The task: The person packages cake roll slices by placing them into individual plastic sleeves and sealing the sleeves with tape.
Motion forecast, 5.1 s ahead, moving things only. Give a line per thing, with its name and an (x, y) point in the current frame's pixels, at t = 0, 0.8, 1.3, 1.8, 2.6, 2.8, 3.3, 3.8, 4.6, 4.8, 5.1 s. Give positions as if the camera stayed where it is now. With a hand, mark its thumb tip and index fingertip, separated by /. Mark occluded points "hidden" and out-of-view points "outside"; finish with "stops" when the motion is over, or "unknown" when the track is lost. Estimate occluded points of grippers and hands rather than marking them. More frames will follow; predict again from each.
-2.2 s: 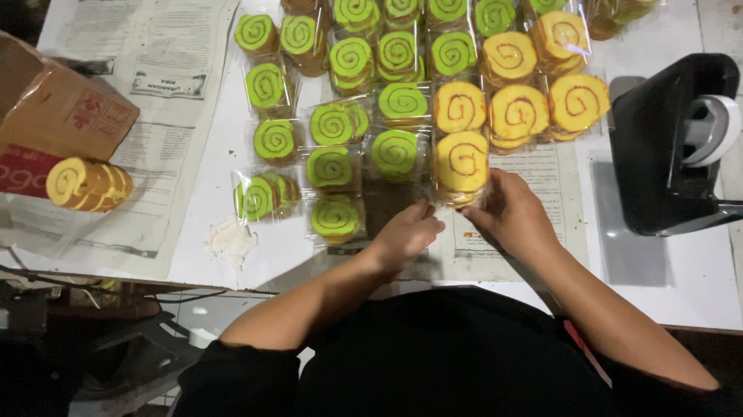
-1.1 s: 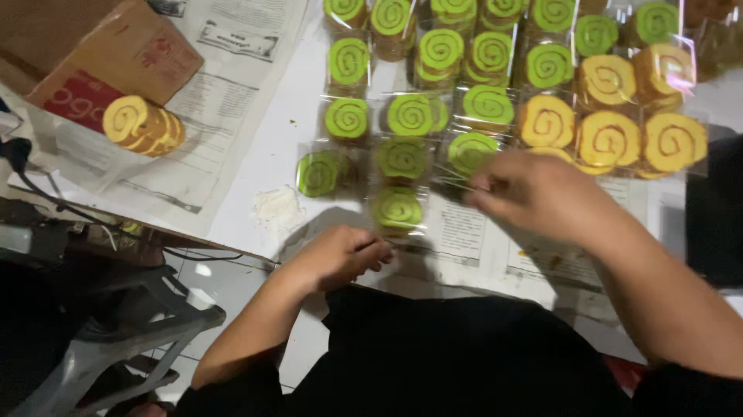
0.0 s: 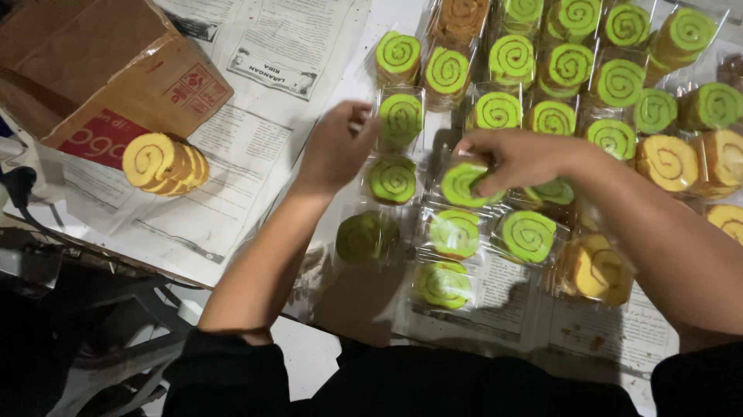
wrapped green cake roll slice: (467, 183) (443, 120) (440, 124) (436, 133) hidden hidden hidden hidden hidden hidden hidden
wrapped green cake roll slice: hidden (463, 182) (463, 182) (463, 182) (464, 189) (468, 191) (517, 161) (486, 122) (440, 135) stops
left hand: (384, 119)/(378, 113) (410, 120)/(397, 117) (402, 114)/(389, 114) (393, 111)/(371, 83) (449, 173)/(458, 151) (444, 172)/(455, 149) (445, 155)/(462, 141) (432, 155)/(421, 163) (425, 163)/(434, 134) (425, 162)/(435, 134) (427, 155)/(422, 150)
right hand: (482, 196)/(462, 165) (421, 134)/(459, 133) (430, 141)/(465, 123) (429, 154)/(446, 146) (467, 199)/(488, 187) (465, 187)/(488, 180) (522, 144)/(534, 136) (499, 114)/(516, 115) (478, 181)/(482, 187) (476, 190)/(482, 188) (465, 200)/(480, 192)

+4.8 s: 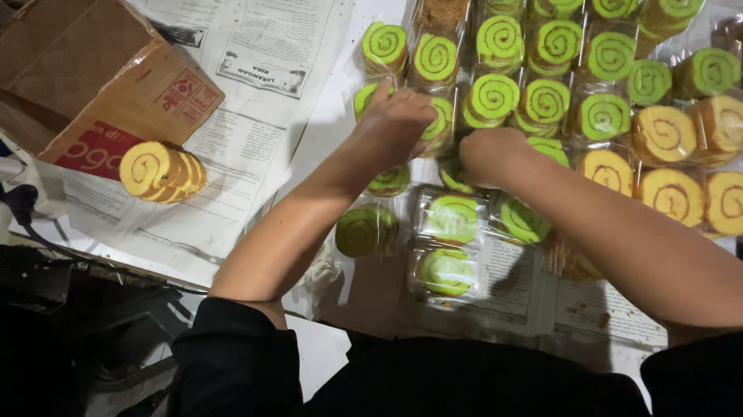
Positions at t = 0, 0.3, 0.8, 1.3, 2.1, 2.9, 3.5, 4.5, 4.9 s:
wrapped green cake roll slice: (460, 174) (458, 175) (484, 159) (435, 104) (425, 113) stops
stack of wrapped green cake slices: (452, 218) (452, 218) (452, 218) (452, 218) (458, 217) (456, 195) (469, 175) (478, 173) (475, 168)
stack of wrapped green cake slices: (447, 271) (447, 271) (447, 271) (447, 271) (450, 271) (450, 251) (450, 231) (459, 228) (461, 225)
left hand: (421, 147)/(428, 117) (421, 138)/(416, 133) (413, 126)/(415, 134) (425, 111)/(424, 96) (450, 298)/(471, 247) (417, 265)/(475, 224) (435, 220)/(491, 202) (459, 179)/(439, 157) (452, 163)/(444, 162)
right hand: (473, 170)/(479, 168) (462, 179)/(477, 171) (472, 161)/(483, 143) (442, 112)/(457, 101) (466, 342)/(465, 331) (451, 321)/(433, 293) (435, 300)/(429, 267) (453, 308)/(442, 278) (454, 302)/(438, 268)

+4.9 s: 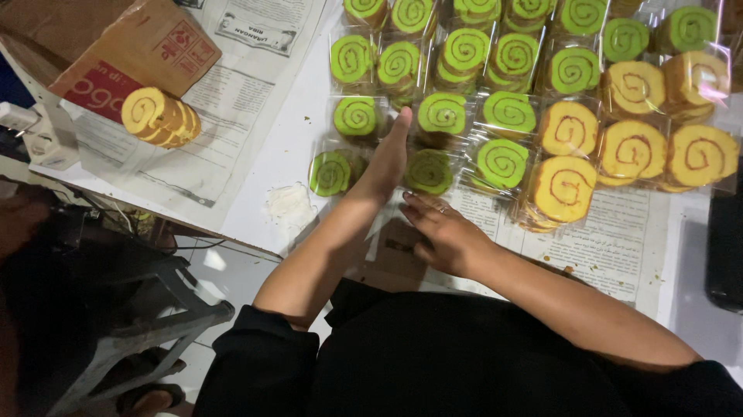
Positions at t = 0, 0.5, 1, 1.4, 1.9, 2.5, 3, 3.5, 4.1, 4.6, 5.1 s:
stack of wrapped green cake slices: (441, 114) (448, 113) (456, 113) (460, 107) stops
stack of wrapped green cake slices: (428, 171) (436, 169) (442, 170) (446, 160) stops
stack of wrapped green cake slices: (355, 116) (355, 116) (355, 116) (355, 116) (355, 116) (355, 116) (355, 116) (355, 116) (357, 117) (333, 122) (334, 128)
leaning stack of wrapped green cake slices: (332, 174) (332, 174) (332, 174) (332, 174) (332, 174) (332, 174) (332, 174) (332, 174) (341, 173) (335, 184) (328, 193)
left hand: (410, 97)/(413, 108) (424, 92)/(428, 106) (437, 95)/(438, 106) (440, 76)/(439, 97) (431, 92)/(428, 107) (417, 102)/(417, 97) (455, 181)/(463, 162) (298, 106)/(303, 102) (334, 105)/(345, 100) (290, 114)/(305, 130) (317, 122)/(320, 123)
right hand: (421, 247)/(406, 214) (430, 241)/(419, 213) (432, 242)/(423, 212) (432, 222)/(428, 204) (431, 219)/(435, 207) (499, 199)/(508, 182) (509, 185)/(505, 171) (379, 219)/(384, 183) (357, 187)/(385, 144) (338, 166)/(354, 126) (319, 187)/(363, 162)

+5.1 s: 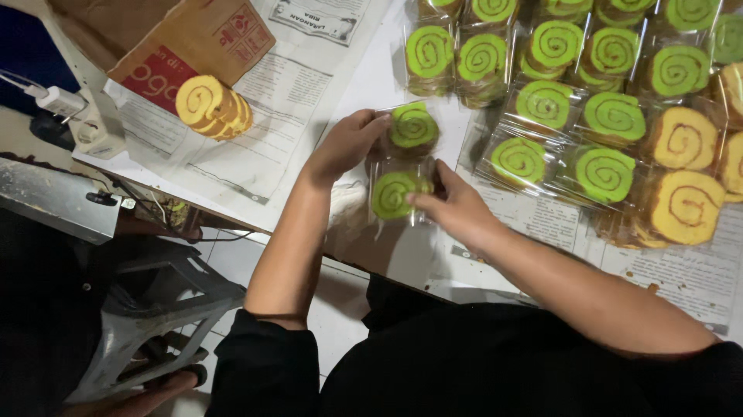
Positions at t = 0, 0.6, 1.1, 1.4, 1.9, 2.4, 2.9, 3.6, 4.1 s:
stack of wrapped green cake slices: (412, 126) (425, 129) (419, 118) (427, 123) (459, 143) (463, 137) (465, 127) stops
leaning stack of wrapped green cake slices: (397, 196) (397, 200) (396, 201) (397, 202) (400, 202) (397, 203) (395, 204) (386, 174) (406, 125)
left hand: (398, 120)/(392, 120) (419, 148)/(404, 115) (402, 119)/(380, 115) (415, 119)/(400, 113) (450, 129)/(468, 112) (437, 123)/(416, 153) (458, 111)/(442, 135) (379, 170)/(365, 157) (404, 113)/(393, 128)
right hand: (398, 191)/(434, 164) (421, 185)/(438, 164) (430, 191)/(446, 159) (427, 189)/(447, 144) (433, 223)/(446, 179) (442, 221)/(447, 183) (442, 211)/(442, 181) (408, 200)/(418, 172) (426, 193)/(436, 168)

